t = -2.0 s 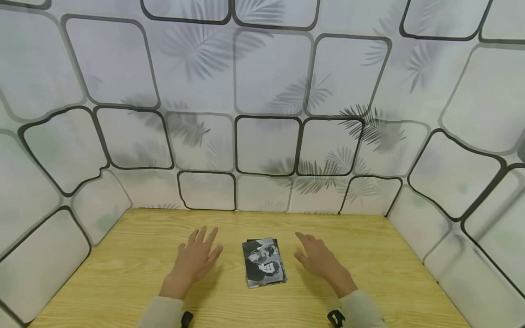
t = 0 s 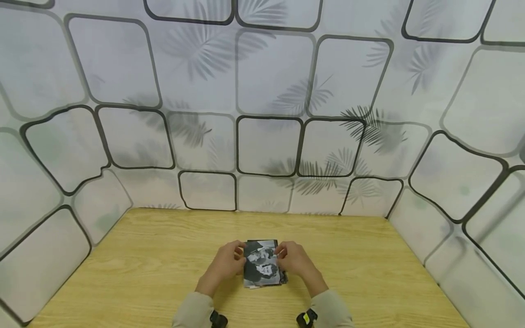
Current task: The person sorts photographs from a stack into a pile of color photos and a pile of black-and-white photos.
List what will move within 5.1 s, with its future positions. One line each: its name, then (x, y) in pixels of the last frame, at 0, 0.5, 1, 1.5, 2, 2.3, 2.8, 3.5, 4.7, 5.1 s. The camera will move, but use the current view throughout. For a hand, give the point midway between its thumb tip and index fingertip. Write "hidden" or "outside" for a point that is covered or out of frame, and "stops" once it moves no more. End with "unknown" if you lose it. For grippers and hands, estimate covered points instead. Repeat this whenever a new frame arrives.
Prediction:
black-and-white photo of two people: (262, 263) (261, 262) (258, 265) (257, 262) (252, 257) (248, 256) (235, 255) (212, 254) (199, 258) (198, 257)
left hand: (246, 253) (247, 257) (242, 259) (242, 257) (238, 253) (234, 252) (221, 251) (198, 250) (184, 254) (184, 255)
right hand: (275, 258) (275, 259) (276, 260) (274, 256) (267, 251) (263, 251) (250, 250) (228, 250) (217, 254) (216, 255)

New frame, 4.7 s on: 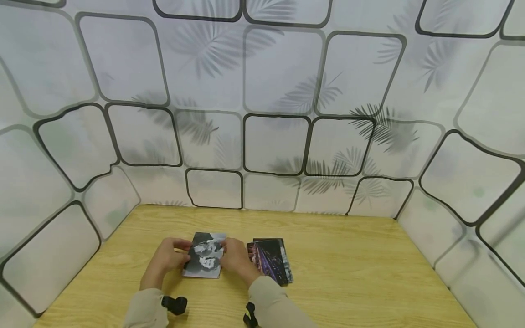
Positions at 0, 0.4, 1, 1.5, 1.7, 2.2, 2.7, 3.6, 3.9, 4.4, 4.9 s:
left hand: (191, 251) (190, 252) (189, 253) (189, 253) (192, 249) (221, 245) (240, 252) (248, 258) (250, 259) (252, 260) (252, 254)
right hand: (223, 252) (222, 253) (222, 253) (221, 253) (222, 252) (238, 249) (260, 249) (279, 250) stops

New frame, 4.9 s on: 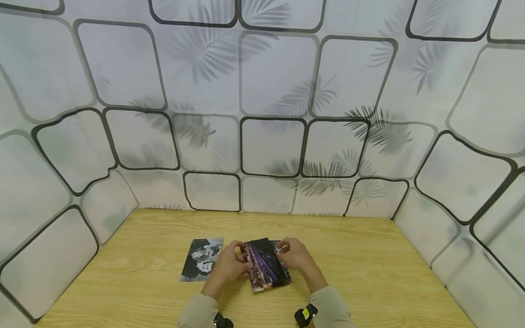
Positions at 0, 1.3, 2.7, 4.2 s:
color photo of a city at night: (264, 264) (267, 254) (315, 256) (338, 260)
left hand: (250, 255) (255, 251) (301, 253) (322, 259)
right hand: (277, 251) (279, 248) (327, 249) (348, 256)

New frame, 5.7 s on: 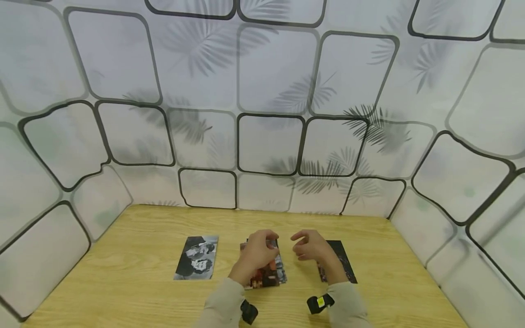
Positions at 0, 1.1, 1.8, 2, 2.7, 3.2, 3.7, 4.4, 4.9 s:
color portrait photo of a woman in red: (260, 266) (260, 266) (259, 265) (259, 265) (258, 263) (257, 265) (256, 261) (264, 256) (275, 253)
left hand: (279, 244) (246, 251) (243, 254) (243, 256) (244, 255) (244, 254) (242, 253) (249, 252) (261, 251)
right hand: (292, 244) (272, 251) (273, 253) (272, 255) (271, 255) (271, 255) (271, 254) (277, 250) (287, 248)

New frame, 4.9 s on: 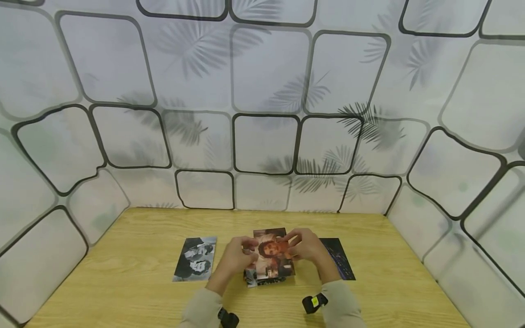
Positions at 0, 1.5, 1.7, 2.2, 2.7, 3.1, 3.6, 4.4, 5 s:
color portrait photo of a woman in red: (273, 252) (318, 252) (325, 254) (332, 257) stops
left hand: (259, 251) (304, 250) (308, 251) (313, 255) (315, 258) (316, 258) (312, 253) (282, 251) (260, 250)
right hand: (285, 247) (331, 245) (336, 245) (344, 250) (343, 251) (345, 252) (338, 242) (311, 243) (288, 249)

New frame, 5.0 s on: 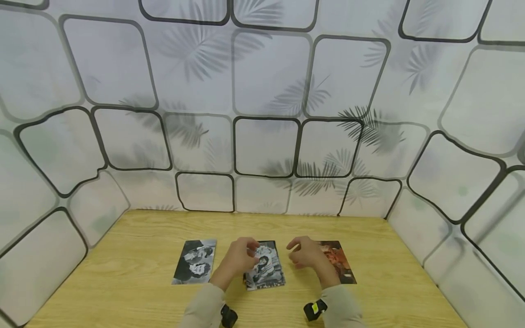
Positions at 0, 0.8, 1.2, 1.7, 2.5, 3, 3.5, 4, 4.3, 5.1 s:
black-and-white photo of a dark-haired woman: (264, 265) (264, 265) (264, 265) (264, 265) (262, 261) (263, 262) (260, 266) (261, 264) (259, 266) (249, 255)
left hand: (260, 253) (250, 255) (249, 255) (249, 255) (246, 254) (249, 254) (247, 253) (247, 252) (245, 250) (235, 247)
right hand: (288, 252) (279, 257) (277, 258) (277, 257) (273, 254) (275, 255) (275, 256) (274, 256) (274, 256) (263, 252)

